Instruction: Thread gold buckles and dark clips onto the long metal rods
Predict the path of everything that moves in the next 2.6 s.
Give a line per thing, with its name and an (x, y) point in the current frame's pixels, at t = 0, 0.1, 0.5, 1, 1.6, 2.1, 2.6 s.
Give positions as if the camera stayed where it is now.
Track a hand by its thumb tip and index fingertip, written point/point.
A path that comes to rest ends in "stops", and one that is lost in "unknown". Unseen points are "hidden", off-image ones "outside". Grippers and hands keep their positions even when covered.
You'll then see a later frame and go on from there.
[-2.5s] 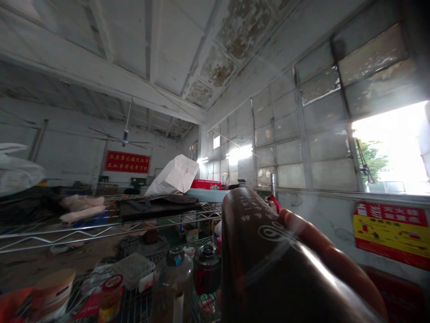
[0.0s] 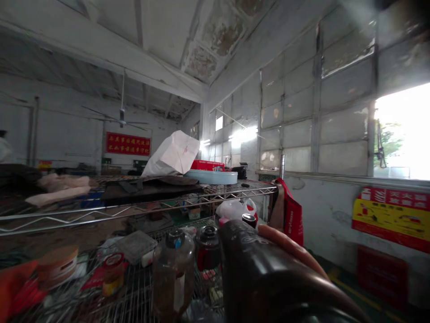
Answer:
dark brown drinking bottle: (272, 276) (261, 287) (231, 316) (136, 315) (120, 317) (121, 312) (121, 312)

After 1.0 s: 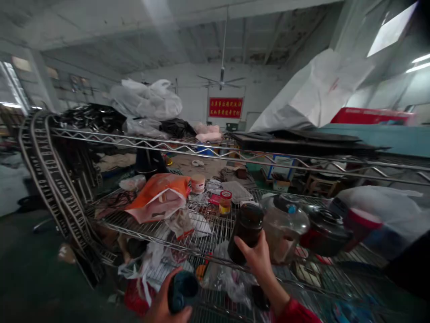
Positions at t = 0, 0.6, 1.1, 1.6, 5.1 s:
dark brown drinking bottle: (245, 234) (233, 227) stops
teal bottle lid: (183, 291) (188, 223) stops
black jug cap with blue strap: (285, 203) (285, 203) (285, 203) (285, 203) (195, 254)
left hand: (182, 295)/(180, 265) (188, 224)/(183, 212) unknown
right hand: (238, 237)/(250, 226) (227, 238)/(242, 223) outside unknown

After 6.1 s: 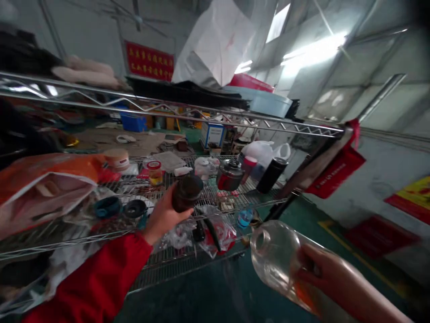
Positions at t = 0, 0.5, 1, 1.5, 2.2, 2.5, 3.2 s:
dark brown drinking bottle: (186, 194) (256, 256) (261, 250) (248, 242) (243, 247) (251, 247) (275, 248)
large clear plastic jug: hidden (362, 271) (345, 242) (304, 219) (278, 214) (279, 212) (295, 209)
left hand: (191, 210)/(180, 184) (250, 275)/(252, 242) (255, 274)/(251, 237) (238, 271)/(234, 232) (232, 275)/(226, 234) (240, 275)/(235, 234) (267, 273)/(260, 235)

